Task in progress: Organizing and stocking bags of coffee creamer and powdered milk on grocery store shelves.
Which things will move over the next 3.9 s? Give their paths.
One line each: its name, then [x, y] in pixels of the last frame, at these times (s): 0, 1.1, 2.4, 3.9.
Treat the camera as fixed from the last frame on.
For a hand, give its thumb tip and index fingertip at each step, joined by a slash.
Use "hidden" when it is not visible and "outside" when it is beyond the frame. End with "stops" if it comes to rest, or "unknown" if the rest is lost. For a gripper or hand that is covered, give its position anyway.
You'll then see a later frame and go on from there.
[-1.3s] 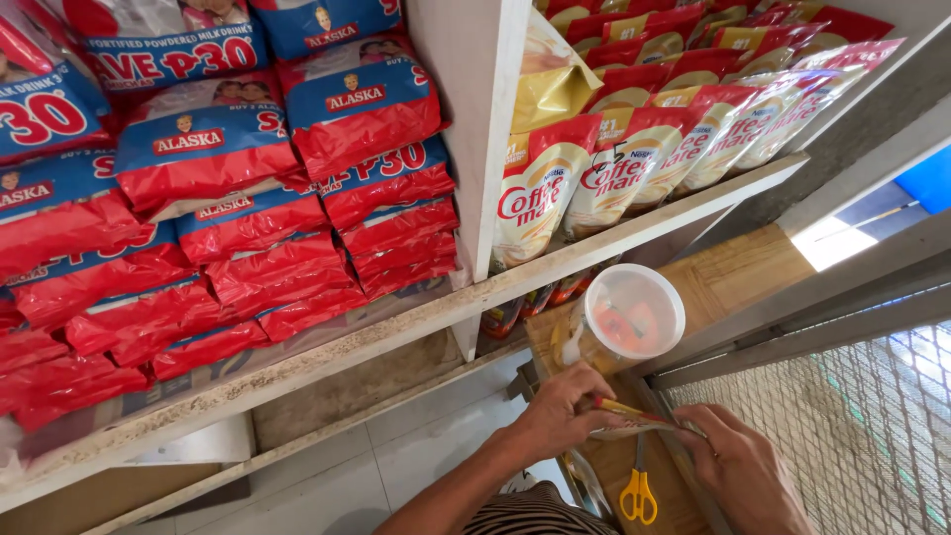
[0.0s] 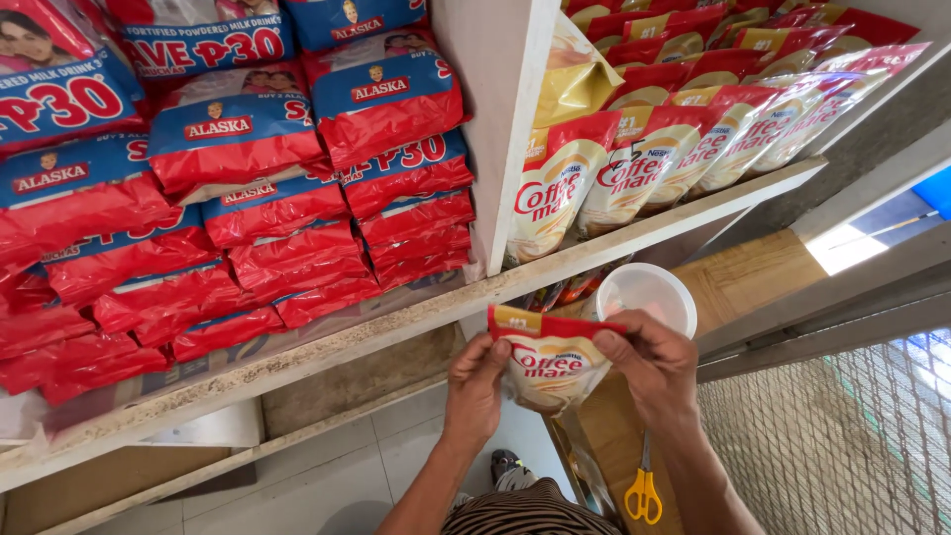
red and cream Coffee mate pouch: [553, 361] [563, 350] [550, 402] [617, 334]
left hand: [506, 351]/[517, 346] [542, 407]/[535, 325] [528, 465]/[520, 416] [526, 388]/[558, 372]
right hand: [597, 345]/[597, 334] [531, 429]/[512, 383] [535, 479]/[529, 417] [608, 411]/[573, 369]

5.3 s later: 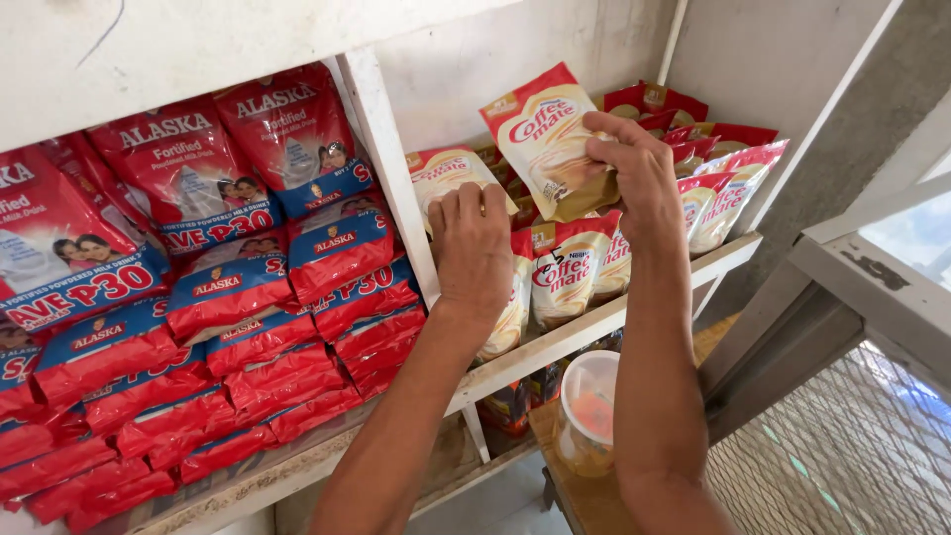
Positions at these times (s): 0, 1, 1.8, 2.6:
red and cream Coffee mate pouch: [553, 143] [536, 159] [531, 158] [524, 166]
left hand: [496, 219]/[496, 205] [493, 238]/[493, 189] [539, 240]/[493, 172] [536, 256]/[521, 204]
right hand: [595, 142]/[590, 117] [571, 147]/[565, 133] [582, 172]/[587, 162] [576, 211]/[582, 170]

